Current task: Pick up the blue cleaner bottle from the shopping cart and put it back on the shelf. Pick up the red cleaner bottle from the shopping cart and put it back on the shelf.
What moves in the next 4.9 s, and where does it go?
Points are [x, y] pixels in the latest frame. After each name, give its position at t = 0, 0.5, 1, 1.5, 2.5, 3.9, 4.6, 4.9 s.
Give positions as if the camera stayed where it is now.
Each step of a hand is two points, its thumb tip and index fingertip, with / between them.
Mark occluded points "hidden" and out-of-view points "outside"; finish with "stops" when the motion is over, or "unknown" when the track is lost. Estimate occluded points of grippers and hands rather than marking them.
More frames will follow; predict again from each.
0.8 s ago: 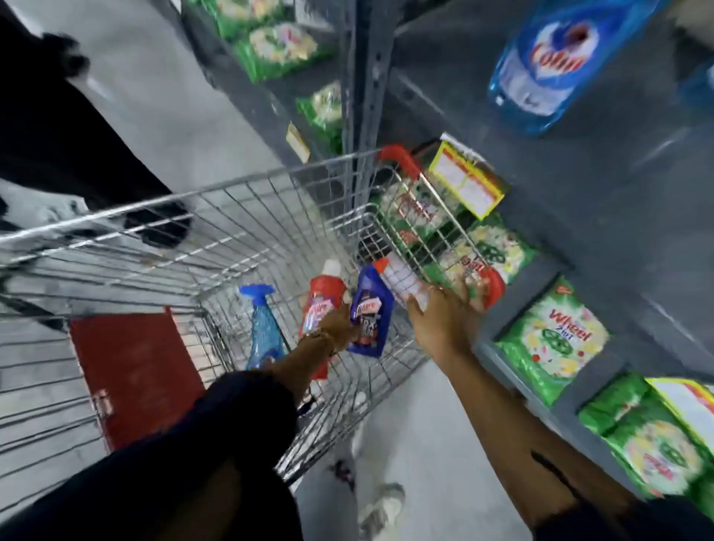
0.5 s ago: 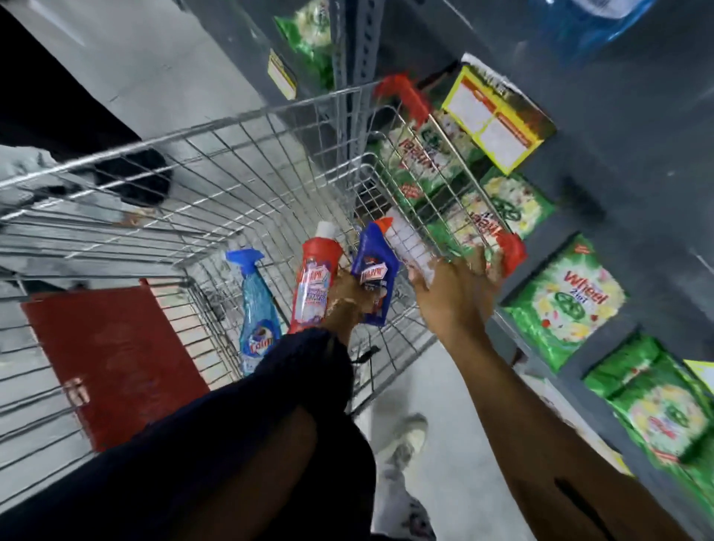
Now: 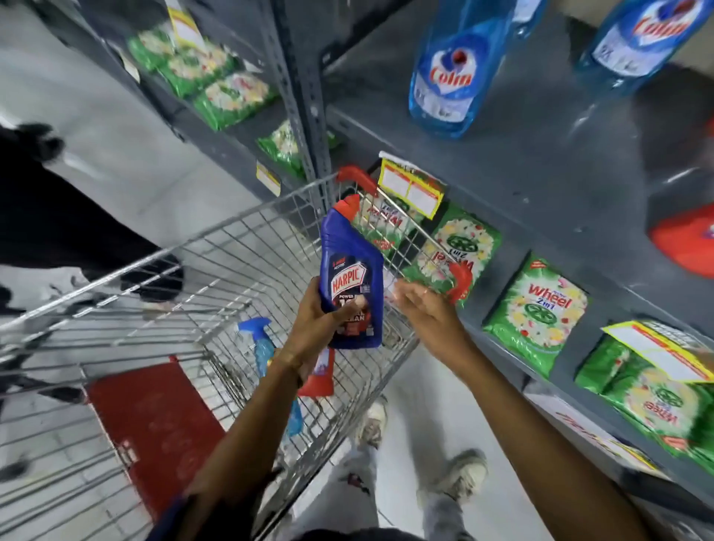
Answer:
dark blue Harpic cleaner bottle: [351, 279] [621, 403] outside outside hidden hidden outside outside
red Harpic bathroom cleaner bottle: [319, 366] [319, 366] [319, 366] [324, 364] [336, 359] [358, 259] outside outside
left hand: [364, 304]/[348, 278] [556, 390]/[598, 405] outside outside [348, 324]/[345, 314] [364, 313]/[353, 285] outside outside
right hand: [392, 294]/[388, 289] [645, 436]/[618, 407] outside outside [436, 322]/[423, 319] [393, 303]/[382, 291] outside outside

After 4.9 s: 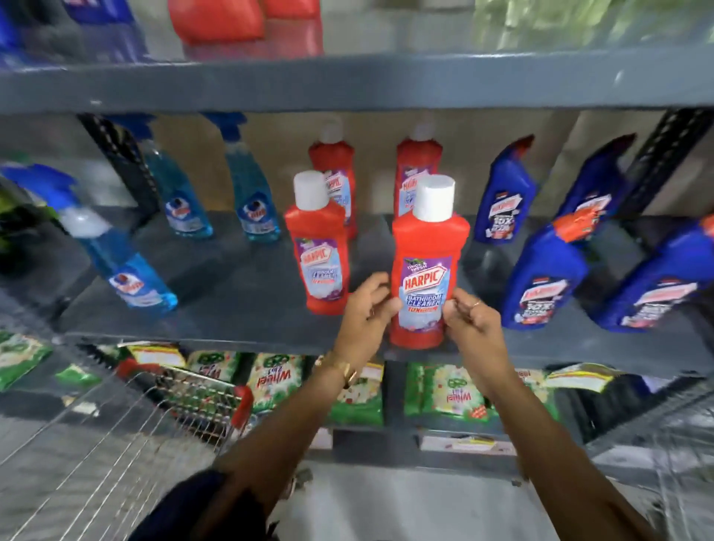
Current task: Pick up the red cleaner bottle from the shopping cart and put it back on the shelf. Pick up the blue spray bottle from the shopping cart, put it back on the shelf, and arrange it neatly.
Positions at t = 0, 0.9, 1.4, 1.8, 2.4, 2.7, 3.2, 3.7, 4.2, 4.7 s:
red Harpic bathroom cleaner bottle: [426, 268] [437, 256] stops
blue Colin spray bottle: outside outside outside outside [59, 484] [133, 387] [208, 285] [233, 245] [233, 245] [232, 252]
left hand: [403, 303]/[402, 285] [275, 370]/[282, 355] outside unknown
right hand: [440, 305]/[430, 291] [312, 372]/[306, 357] outside outside [96, 481]/[97, 477] [165, 408]/[158, 398] [234, 315]/[225, 298] [252, 274]/[251, 254] [306, 309]/[371, 289] [294, 306]/[335, 285]

